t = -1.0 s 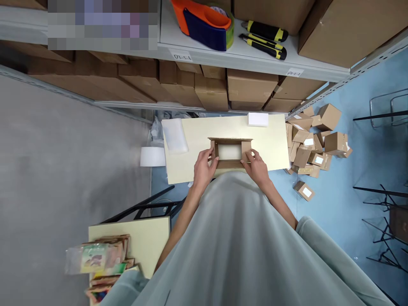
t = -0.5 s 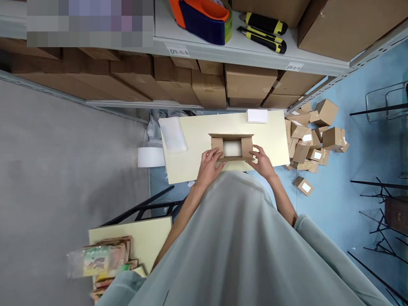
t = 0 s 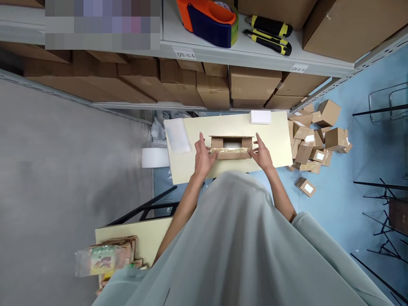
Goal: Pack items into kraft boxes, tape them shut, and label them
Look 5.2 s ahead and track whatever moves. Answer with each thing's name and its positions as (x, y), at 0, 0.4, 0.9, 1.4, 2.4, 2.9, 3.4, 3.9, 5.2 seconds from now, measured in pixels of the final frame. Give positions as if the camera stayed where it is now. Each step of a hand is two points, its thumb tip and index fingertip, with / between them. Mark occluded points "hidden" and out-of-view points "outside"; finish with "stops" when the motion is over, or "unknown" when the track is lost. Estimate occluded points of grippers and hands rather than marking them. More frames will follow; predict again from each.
small kraft cardboard box: (231, 148) (234, 148) (231, 139) (232, 148) (231, 150) (232, 149) (229, 157) stops
orange and blue tape dispenser: (208, 21) (208, 21) (208, 21) (208, 21) (205, 19) (226, 107) (240, 150) (239, 152) (243, 160)
left hand: (216, 151)/(204, 134) (220, 156)/(219, 154) (218, 140)/(216, 136) (216, 147)/(215, 145) (214, 148)/(214, 145) (216, 148)/(217, 144) (217, 153)/(217, 151) (225, 148)/(224, 149) (209, 154)/(210, 156)
right hand: (249, 150)/(252, 137) (246, 154)/(247, 151) (246, 138)/(246, 134) (247, 147)/(245, 143) (208, 37)/(214, 25) (228, 120)/(232, 121) (240, 154)/(243, 156) (241, 157)/(244, 159) (242, 165)/(258, 164)

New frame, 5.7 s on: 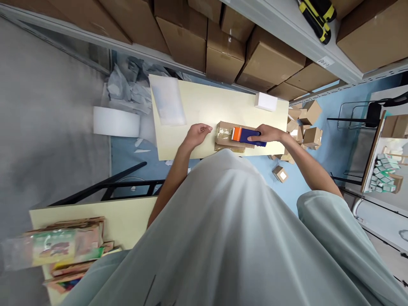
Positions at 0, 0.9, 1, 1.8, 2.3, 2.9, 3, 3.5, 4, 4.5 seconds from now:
small kraft cardboard box: (232, 137) (237, 140) (239, 140) (241, 140) stops
orange and blue tape dispenser: (248, 136) (248, 138) (248, 138) (279, 140) (273, 139) (268, 139) (270, 129) (281, 84) outside outside
left hand: (214, 128)/(211, 131) (234, 145)/(222, 123) (240, 149)/(229, 124) (232, 142)/(225, 125) (236, 139)/(225, 123) (239, 143)/(225, 124) (240, 146)/(225, 124) (234, 144)/(228, 124) (229, 145)/(229, 124) (230, 144)/(229, 124)
right hand: (245, 144)/(256, 142) (244, 144)/(248, 140) (244, 142)/(249, 140) (277, 145)/(281, 147) (272, 143)/(277, 145) (267, 142)/(267, 140) unknown

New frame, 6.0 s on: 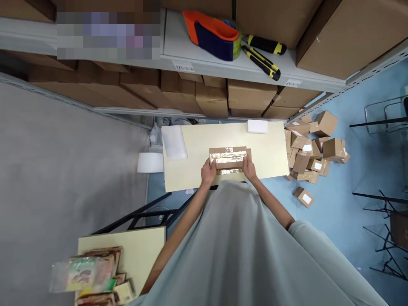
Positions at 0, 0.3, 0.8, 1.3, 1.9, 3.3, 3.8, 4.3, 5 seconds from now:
small kraft cardboard box: (229, 160) (228, 156) (226, 145) (231, 157) (230, 156) (232, 154) (231, 153) (234, 152) (232, 156)
left hand: (213, 160)/(214, 160) (210, 159)/(213, 157) (208, 160)/(208, 153) (209, 168)/(211, 165) (209, 160)/(211, 163) (210, 157)/(204, 147) (227, 169)/(213, 150) (221, 169)/(214, 150) (170, 155)/(166, 152)

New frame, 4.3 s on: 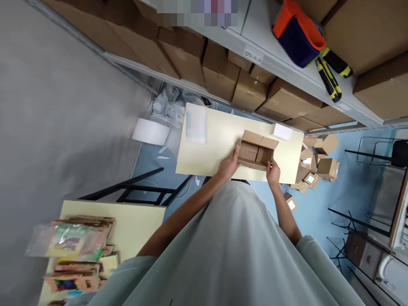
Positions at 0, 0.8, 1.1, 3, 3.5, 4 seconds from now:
white translucent padded pouch: (196, 123) (195, 124) (195, 126) (260, 160) (251, 151) (249, 152)
left hand: (240, 164)/(239, 145) (190, 136)/(185, 131) (190, 132)/(190, 135) unknown
right hand: (270, 161)/(268, 159) (202, 132)/(204, 130) unknown

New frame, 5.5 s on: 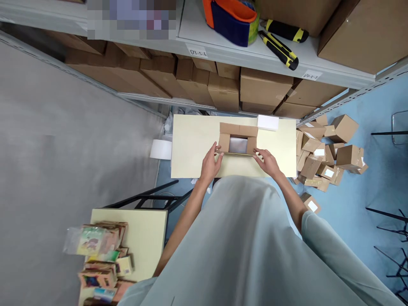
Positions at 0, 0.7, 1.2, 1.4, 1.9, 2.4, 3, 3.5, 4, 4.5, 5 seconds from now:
small kraft cardboard box: (238, 142) (239, 145) (241, 152) stops
orange and blue tape dispenser: (231, 20) (231, 20) (231, 20) (231, 20) (231, 20) (231, 20) (229, 17) (217, 39) (276, 78) (246, 149) (246, 165)
left hand: (221, 154)/(217, 141) (223, 147)/(225, 140) (226, 150)/(227, 148) (226, 149)/(226, 148) (226, 150)/(226, 149) (224, 150)/(225, 149) (223, 150)/(225, 149) (223, 150)/(225, 149) (224, 149)/(225, 148) (229, 151)/(227, 147) (227, 162)/(231, 163)
right hand: (255, 156)/(253, 149) (257, 146)/(255, 146) (258, 147)/(259, 149) (257, 146)/(260, 148) (256, 147)/(260, 150) (254, 115)/(255, 111) (221, 30)/(230, 21) (221, 61)/(225, 57) (270, 92)/(278, 94) (248, 159)/(253, 156) (247, 171)/(255, 167)

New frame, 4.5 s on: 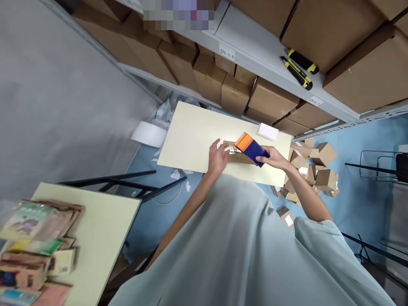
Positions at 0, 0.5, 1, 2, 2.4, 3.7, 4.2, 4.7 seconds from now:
small kraft cardboard box: (237, 153) (239, 151) (239, 151) (239, 151) (239, 151) (247, 154) stops
orange and blue tape dispenser: (252, 149) (247, 164) (246, 166) (248, 151) (248, 152) (273, 156) (282, 156) (288, 157)
left hand: (230, 149)/(229, 146) (231, 157)/(233, 161) (232, 161)/(231, 161) (209, 149)/(209, 150) (220, 149)/(220, 152) (247, 162)/(239, 140) stops
right hand: (254, 158)/(256, 158) (249, 169)/(255, 168) (247, 172)/(255, 171) (245, 155)/(259, 159) (244, 156)/(254, 157) (266, 162)/(275, 163) (278, 162)/(285, 162) (283, 160)/(291, 162)

